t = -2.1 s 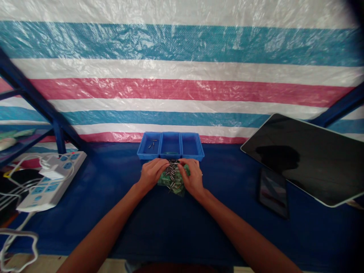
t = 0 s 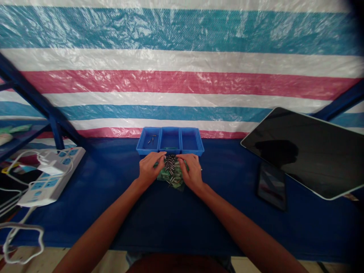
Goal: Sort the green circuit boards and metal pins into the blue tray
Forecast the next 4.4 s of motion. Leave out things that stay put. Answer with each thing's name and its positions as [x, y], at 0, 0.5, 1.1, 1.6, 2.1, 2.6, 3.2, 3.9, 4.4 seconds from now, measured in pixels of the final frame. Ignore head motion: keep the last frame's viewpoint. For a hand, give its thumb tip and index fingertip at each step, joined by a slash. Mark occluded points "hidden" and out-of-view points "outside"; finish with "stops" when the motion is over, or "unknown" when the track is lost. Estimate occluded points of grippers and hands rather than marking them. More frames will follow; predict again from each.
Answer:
right hand: [181, 162]/[176, 158] [182, 161]/[176, 158] [172, 167]/[172, 166] [180, 161]/[178, 163] stops

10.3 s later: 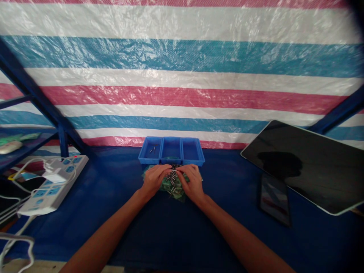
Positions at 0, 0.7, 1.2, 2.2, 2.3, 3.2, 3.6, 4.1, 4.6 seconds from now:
small metal pin: [173, 169] [154, 147] [155, 145] [155, 145] [155, 145] hidden hidden hidden hidden
small green circuit board in clear bag: hidden hidden hidden [172, 163] [172, 166] [174, 167] [174, 168] [174, 165] [177, 170]
left hand: [169, 172]/[171, 168] [153, 156]/[154, 150] [166, 174]/[166, 171] [163, 169]/[167, 165] [165, 171]/[169, 167] [173, 172]/[172, 167] [172, 171]/[170, 169] [168, 168]/[168, 164] [171, 176]/[174, 169]
right hand: [179, 173]/[176, 172] [183, 171]/[178, 168] [182, 171]/[178, 169] [180, 172]/[178, 163] [178, 174]/[176, 165] [182, 172]/[179, 169] [180, 172]/[177, 173] [184, 172]/[179, 163] [184, 172]/[179, 169]

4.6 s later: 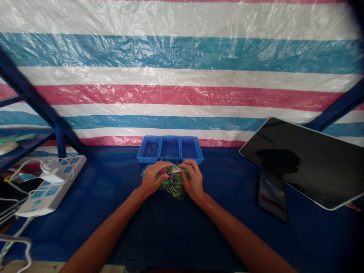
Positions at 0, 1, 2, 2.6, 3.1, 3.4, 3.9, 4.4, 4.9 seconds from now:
small green circuit board in clear bag: [176, 168] [174, 167] [173, 166] [173, 165] [175, 169] [174, 167] [172, 166] [174, 168] [171, 146]
left hand: [170, 174]/[173, 167] [167, 170]/[170, 167] [171, 171]/[171, 167] [170, 170]/[169, 166] [169, 172]/[173, 167] [171, 171]/[172, 168] [171, 170]/[167, 162] [171, 172]/[172, 166] [165, 150]/[169, 144]

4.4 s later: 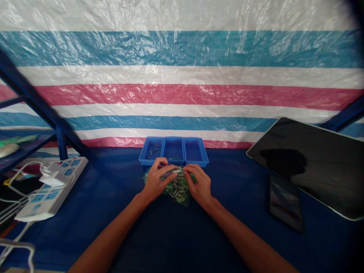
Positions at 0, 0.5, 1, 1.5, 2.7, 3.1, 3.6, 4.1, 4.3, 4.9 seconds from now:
small green circuit board in clear bag: [178, 171] [174, 147] stops
left hand: [175, 175]/[176, 168] [168, 152]/[173, 146] [179, 167]/[181, 163] [173, 177]/[176, 174] [174, 176]/[177, 173] [175, 175]/[177, 171] [173, 174]/[177, 170] [173, 173]/[175, 171] stops
right hand: [186, 174]/[182, 172] [188, 173]/[183, 168] [189, 172]/[182, 170] [180, 178]/[177, 175] [181, 174]/[180, 176] [184, 171]/[182, 171] stops

